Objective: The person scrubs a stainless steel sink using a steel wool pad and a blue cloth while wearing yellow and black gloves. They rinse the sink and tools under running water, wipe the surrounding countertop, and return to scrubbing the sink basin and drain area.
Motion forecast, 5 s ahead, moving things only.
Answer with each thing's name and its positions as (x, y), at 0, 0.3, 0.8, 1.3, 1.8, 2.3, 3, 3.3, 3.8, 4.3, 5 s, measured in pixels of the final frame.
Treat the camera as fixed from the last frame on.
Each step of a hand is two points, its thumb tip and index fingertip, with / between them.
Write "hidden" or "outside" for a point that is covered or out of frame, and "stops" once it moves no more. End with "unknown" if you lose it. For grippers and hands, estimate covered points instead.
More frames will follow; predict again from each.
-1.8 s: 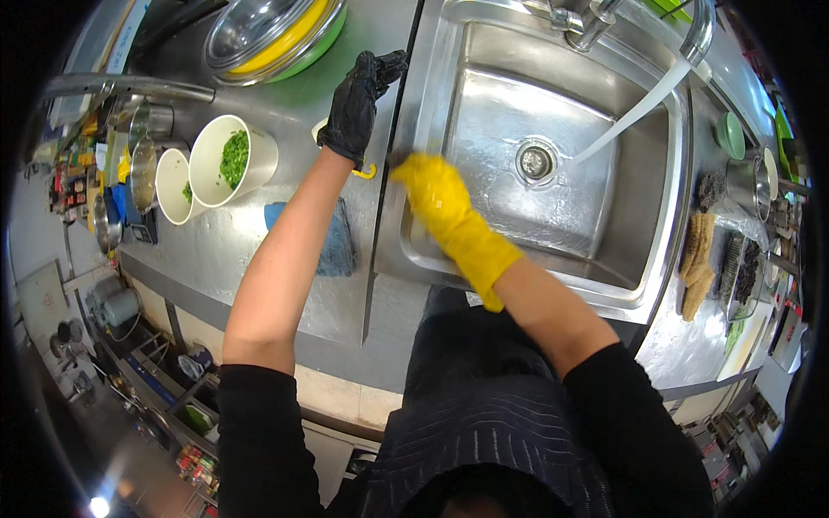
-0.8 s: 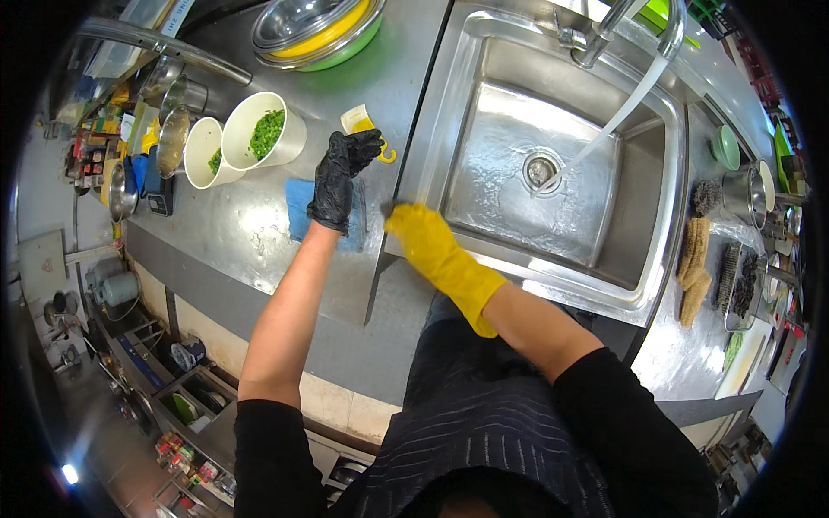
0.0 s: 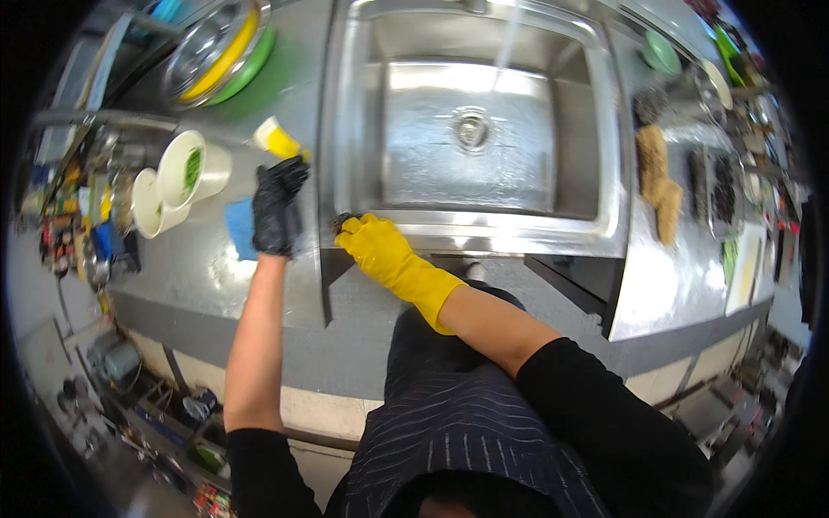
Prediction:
small dark steel wool pad: (347, 223) (535, 211) (609, 179) (611, 144) (520, 113) (482, 106) (518, 151) (505, 131) (508, 160) (532, 151) (513, 129)
left hand: (260, 169)/(296, 160) (326, 155)/(363, 156) (424, 150)/(434, 150) (489, 98)/(496, 98) (493, 52)/(499, 55) (443, 126)/(451, 127) (445, 147)/(444, 150) (427, 162)/(427, 163) (405, 183)/(410, 169) (303, 227)/(295, 203) (262, 233)/(244, 242)
right hand: (356, 245)/(348, 240) (528, 234)/(523, 224) (607, 194)/(605, 185) (609, 161)/(610, 150) (540, 115)/(539, 111) (482, 85)/(468, 81) (505, 149)/(504, 147) (495, 134)/(496, 131) (500, 152)/(498, 145) (526, 147)/(527, 136) (478, 183)/(475, 166)

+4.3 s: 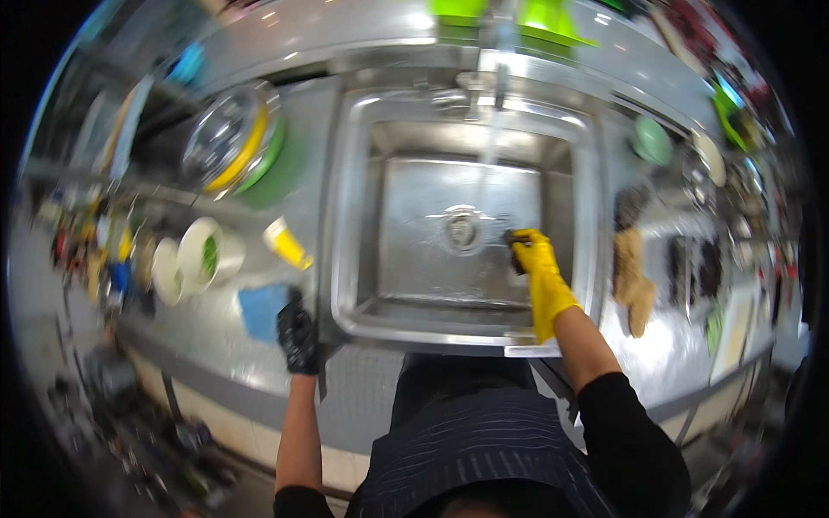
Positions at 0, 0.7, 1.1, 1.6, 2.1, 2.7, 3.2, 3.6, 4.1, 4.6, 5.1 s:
small dark steel wool pad: (517, 251) (501, 228) stops
blue cloth: (268, 313) (277, 310) (393, 274) (461, 214) (453, 240) (456, 242) (460, 255) (611, 105) (525, 83) (575, 82) (583, 99)
left hand: (306, 318)/(300, 299) (270, 310)/(253, 312) (381, 269)/(378, 254) (452, 207)/(445, 208) (442, 199)/(470, 217) (445, 227)/(462, 230) (446, 229)/(455, 232) (398, 224)/(402, 226) (407, 256)/(411, 252) (403, 265)/(405, 263) (393, 275)/(395, 274)
right hand: (512, 247)/(514, 236) (463, 283)/(462, 266) (421, 258)/(423, 252) (463, 211)/(479, 203) (466, 220)/(465, 221) (458, 238)/(471, 228) (477, 225)/(483, 223) (600, 103)/(609, 104) (489, 84)/(485, 67) (569, 99)/(562, 79) (571, 114)/(584, 96)

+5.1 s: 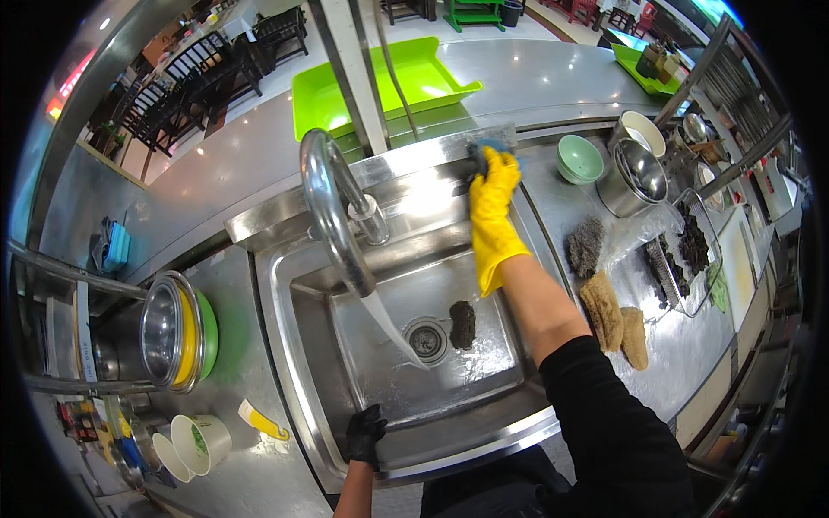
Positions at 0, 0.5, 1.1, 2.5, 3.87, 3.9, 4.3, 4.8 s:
small dark steel wool pad: (462, 325) (462, 325) (464, 277) (501, 133) (401, 149) (396, 149) (384, 154) (407, 175)
blue cloth: (488, 153) (394, 387) (380, 431) (383, 430) stops
left hand: (373, 410)/(376, 407) (390, 374)/(409, 366) (382, 449)/(377, 430) stops
right hand: (483, 175)/(488, 149) (416, 396)/(403, 377) (463, 286)/(464, 273) (497, 140)/(498, 133) (400, 161)/(397, 153) (402, 161)/(397, 153) (394, 171)/(380, 162) (415, 188)/(402, 186)

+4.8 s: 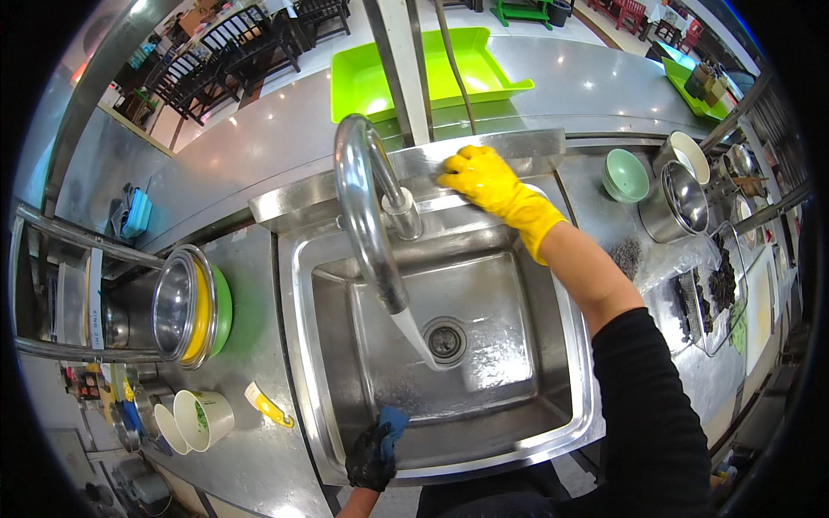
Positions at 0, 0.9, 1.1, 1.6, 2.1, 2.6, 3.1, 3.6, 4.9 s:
small dark steel wool pad: (444, 172) (420, 198) (431, 238) (503, 377) stops
blue cloth: (391, 426) (390, 427) (390, 428) (432, 353) (452, 294) (552, 163) (485, 151) (438, 180) (324, 320)
left hand: (390, 447)/(386, 428) (387, 443)/(386, 429) (386, 440)/(386, 427) (444, 371)/(436, 355) (377, 371)/(375, 359) (341, 391)/(341, 369) (344, 392)/(344, 373) (341, 391)/(343, 378) (308, 313)/(306, 302)
right hand: (451, 186)/(437, 182) (431, 204)/(422, 198) (433, 252)/(428, 243) (442, 348)/(429, 346) (458, 285)/(454, 277) (544, 171)/(553, 164) (457, 169)/(467, 147) (417, 207)/(408, 196) (511, 332)/(515, 318)

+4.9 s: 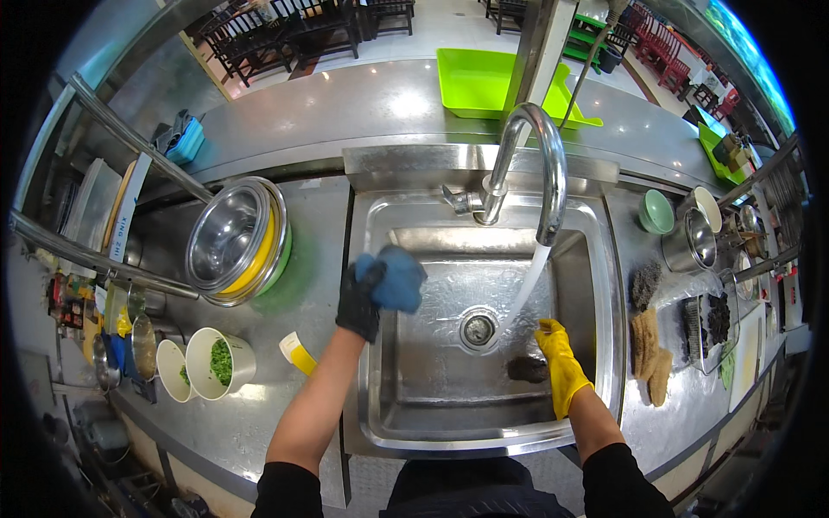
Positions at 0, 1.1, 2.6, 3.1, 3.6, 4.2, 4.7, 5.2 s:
small dark steel wool pad: (526, 370) (483, 336) (445, 278) (422, 282) (384, 163) (344, 164) stops
blue cloth: (395, 278) (398, 317) (417, 308) (406, 309) stops
left hand: (384, 268)/(378, 259) (386, 313)/(393, 298) (406, 312)/(410, 296) (393, 316)/(399, 300) (400, 315)/(401, 298) (409, 323)/(409, 294) (410, 322)/(408, 295) (406, 312)/(405, 296)
right hand: (535, 333)/(540, 322) (494, 328)/(494, 317) (462, 310)/(476, 304) (430, 283)/(436, 272) (412, 166)/(413, 149) (367, 166)/(361, 160) (357, 165)/(350, 157) (359, 164)/(356, 157)

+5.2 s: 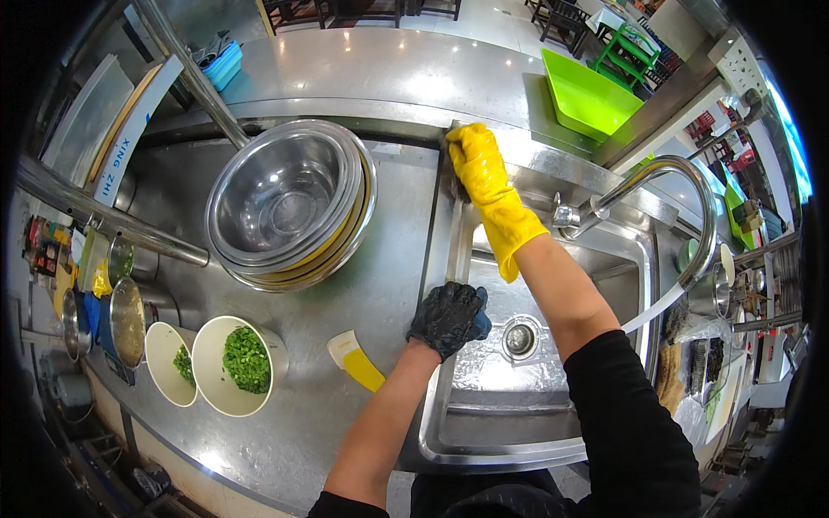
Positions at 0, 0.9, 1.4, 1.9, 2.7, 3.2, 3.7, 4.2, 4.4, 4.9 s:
small dark steel wool pad: (455, 135) (454, 130) (516, 132) hidden hidden (510, 336) stops
blue cloth: (478, 316) (474, 313) (477, 316) (473, 315) (472, 313) (465, 186) (556, 171) (558, 194) (528, 192) (488, 177)
left hand: (476, 316)/(477, 298) (470, 321)/(475, 298) (470, 319)/(476, 299) (468, 316)/(474, 298) (459, 314)/(467, 299) (438, 167)/(436, 156) (562, 161)/(557, 151) (593, 185)/(588, 180) (548, 184)/(549, 179) (497, 172)/(499, 162)
right hand: (456, 141)/(455, 132) (462, 143)/(458, 133) (521, 139)/(517, 131) (516, 137)/(520, 133) (492, 234)/(489, 224) (536, 389)/(542, 375) (538, 392)/(541, 379) (533, 396)/(536, 383) (537, 397)/(538, 386) (531, 399)/(531, 384)

